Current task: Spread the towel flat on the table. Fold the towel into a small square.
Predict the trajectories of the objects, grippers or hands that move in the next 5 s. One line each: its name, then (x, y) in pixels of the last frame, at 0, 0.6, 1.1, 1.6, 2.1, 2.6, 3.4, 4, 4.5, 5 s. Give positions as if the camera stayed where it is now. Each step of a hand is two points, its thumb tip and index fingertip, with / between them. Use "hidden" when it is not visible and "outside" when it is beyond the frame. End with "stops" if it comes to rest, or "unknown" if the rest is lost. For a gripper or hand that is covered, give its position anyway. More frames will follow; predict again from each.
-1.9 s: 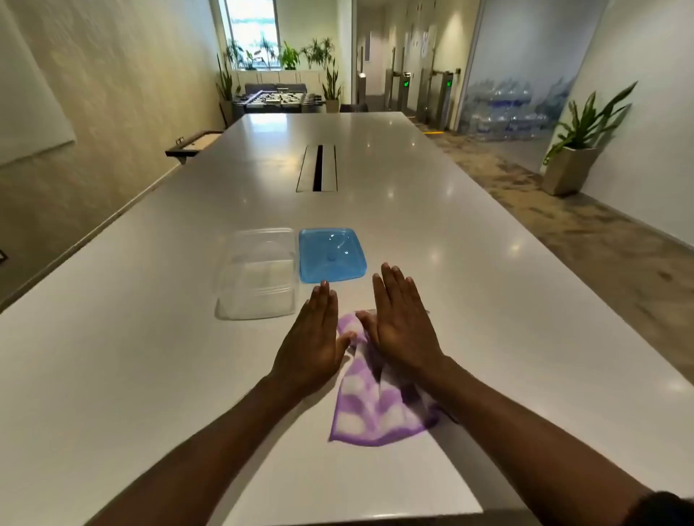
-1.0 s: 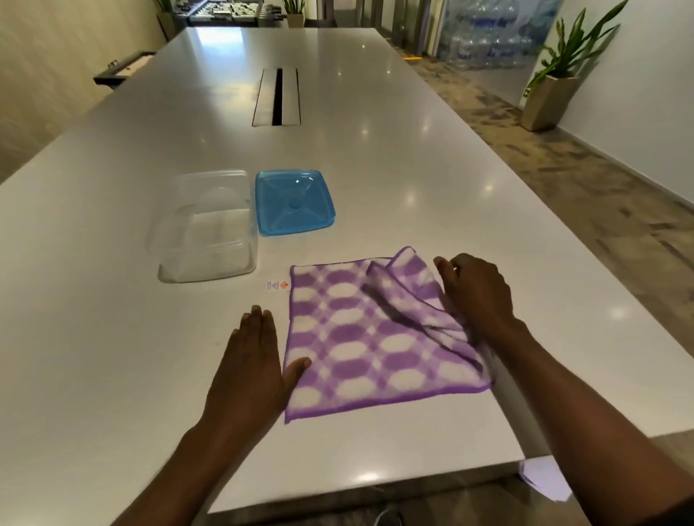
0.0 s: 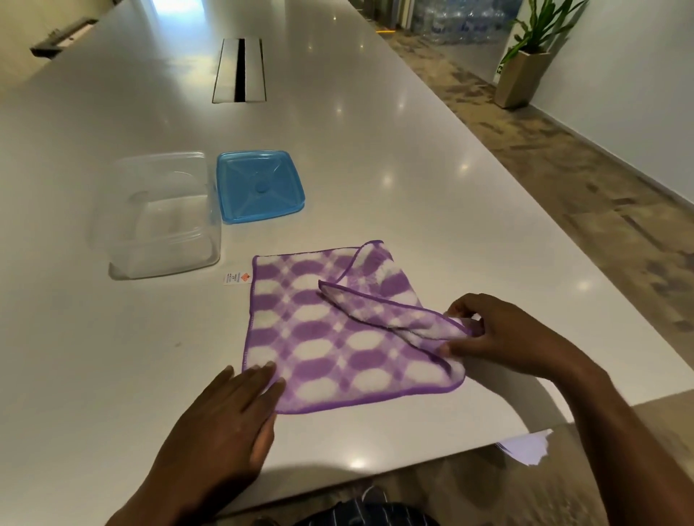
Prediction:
purple and white patterned towel: (347, 331) (335, 327) (327, 325) (316, 327) (308, 328) (307, 340) (293, 341) (296, 345) (290, 341) (283, 303)
left hand: (269, 410)/(275, 390) (200, 397)/(223, 374) (165, 365)/(175, 337) unknown
right hand: (439, 344)/(450, 327) (486, 280)/(473, 287) (519, 247)/(496, 252) unknown

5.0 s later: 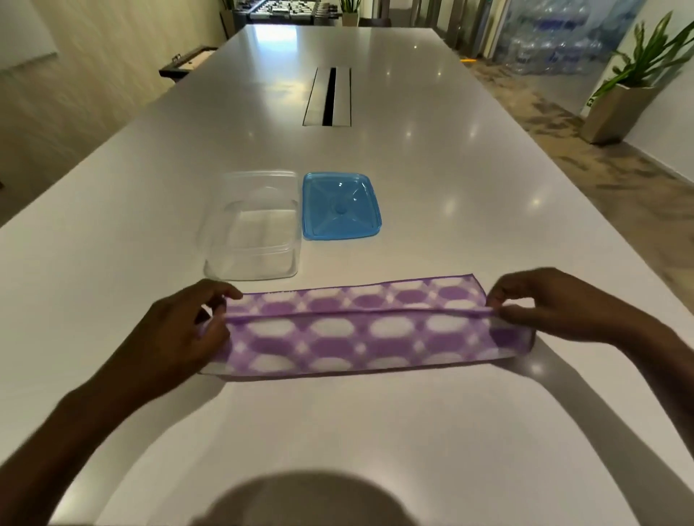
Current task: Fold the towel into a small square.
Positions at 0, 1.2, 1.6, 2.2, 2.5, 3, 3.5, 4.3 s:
purple and white patterned towel: (363, 331) (351, 320) (343, 323) (355, 318) (354, 316) (271, 323) (278, 323) (284, 320)
left hand: (226, 319)/(243, 301) (341, 334)/(329, 294) (270, 341)/(246, 302) (266, 328)/(230, 286) (252, 324)/(225, 288) (211, 322)/(205, 286) (203, 312)/(205, 285) (269, 322)/(261, 289)
right hand: (497, 312)/(492, 314) (378, 322)/(385, 281) (440, 305)/(453, 271) (472, 314)/(494, 329) (469, 310)/(482, 322) (294, 273)/(299, 234) (207, 333)/(207, 310) (282, 323)/(306, 284)

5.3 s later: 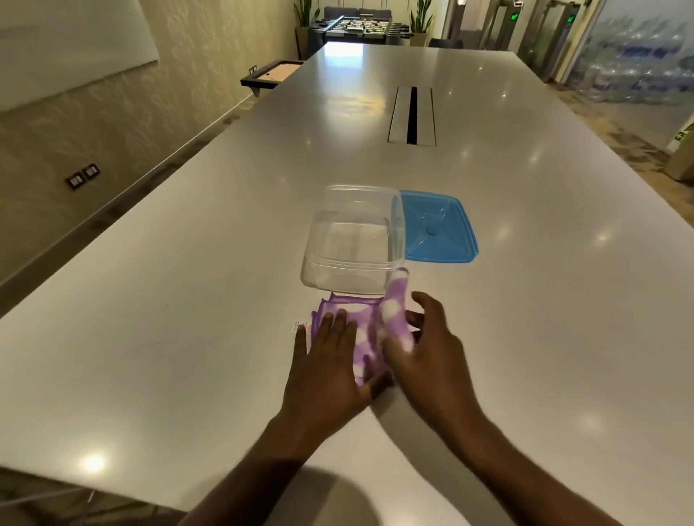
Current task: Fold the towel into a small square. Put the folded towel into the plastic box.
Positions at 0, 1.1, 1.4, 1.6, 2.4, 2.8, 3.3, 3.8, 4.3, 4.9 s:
purple and white patterned towel: (367, 331) (360, 322) (360, 339) (363, 340) (367, 256) (370, 200) (365, 202) (362, 230) (359, 246) (359, 230)
left hand: (384, 362)/(353, 310) (360, 351)/(355, 308) (352, 356)/(345, 309) (350, 351)/(353, 310) (354, 263)/(341, 255) (352, 195)/(336, 189) (348, 205)/(341, 192) (362, 233)/(355, 230) (356, 229)/(352, 226) (409, 197)/(418, 168)
right hand: (385, 315)/(397, 299) (334, 396)/(342, 325) (394, 346)/(390, 335) (382, 336)/(393, 350) (380, 254)/(387, 245) (387, 208)/(397, 194) (375, 224)/(389, 209) (360, 226)/(362, 218) (357, 230)/(363, 225) (439, 216)/(444, 212)

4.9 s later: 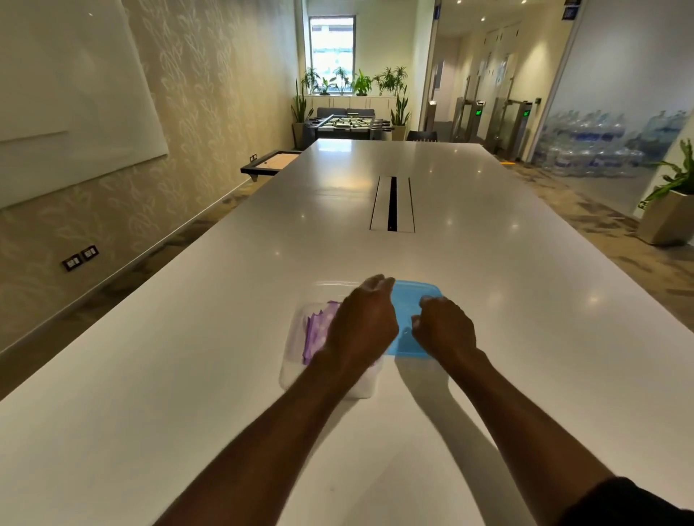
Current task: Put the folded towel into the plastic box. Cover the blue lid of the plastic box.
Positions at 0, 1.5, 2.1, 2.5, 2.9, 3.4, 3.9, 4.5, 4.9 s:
blue plastic lid: (410, 314) (421, 338) (425, 342) (450, 313) (398, 296) (337, 305) (334, 320) stops
left hand: (382, 302)/(390, 273) (436, 390)/(431, 379) (430, 398)/(438, 369) (455, 354)/(459, 323) (396, 306)/(379, 286) (290, 322)/(293, 348) (286, 332)/(293, 359) (288, 335)/(297, 343) (303, 285)/(299, 307)
right hand: (416, 313)/(421, 307) (439, 384)/(432, 384) (487, 371)/(480, 366) (445, 356)/(425, 348) (423, 330)/(417, 334) (372, 321)/(382, 318) (370, 323)/(375, 324) (373, 327)/(365, 329) (372, 328)/(365, 329)

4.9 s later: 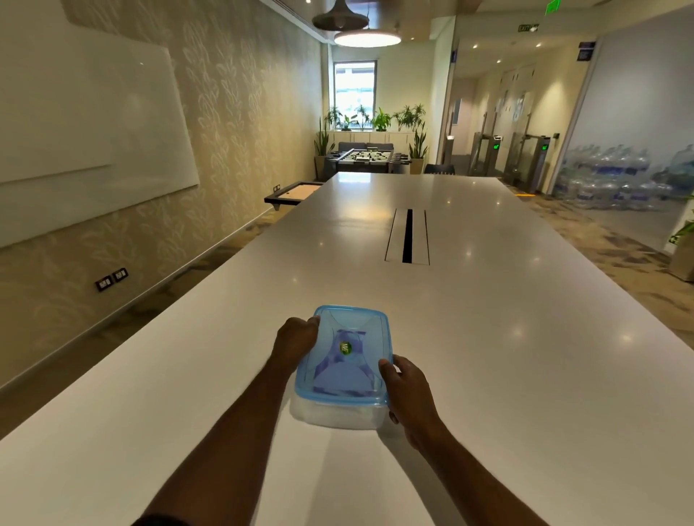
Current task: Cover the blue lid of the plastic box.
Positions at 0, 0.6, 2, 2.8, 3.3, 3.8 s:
left hand: (317, 314)/(312, 336) (319, 303)/(318, 318) (317, 307)/(316, 327) (311, 328)/(300, 354) (305, 335)/(302, 349) (314, 324)/(299, 330)
right hand: (383, 360)/(375, 361) (382, 359)/(373, 356) (381, 309)/(379, 327) (385, 336)/(382, 359) (387, 345)/(378, 362) (388, 339)/(385, 352)

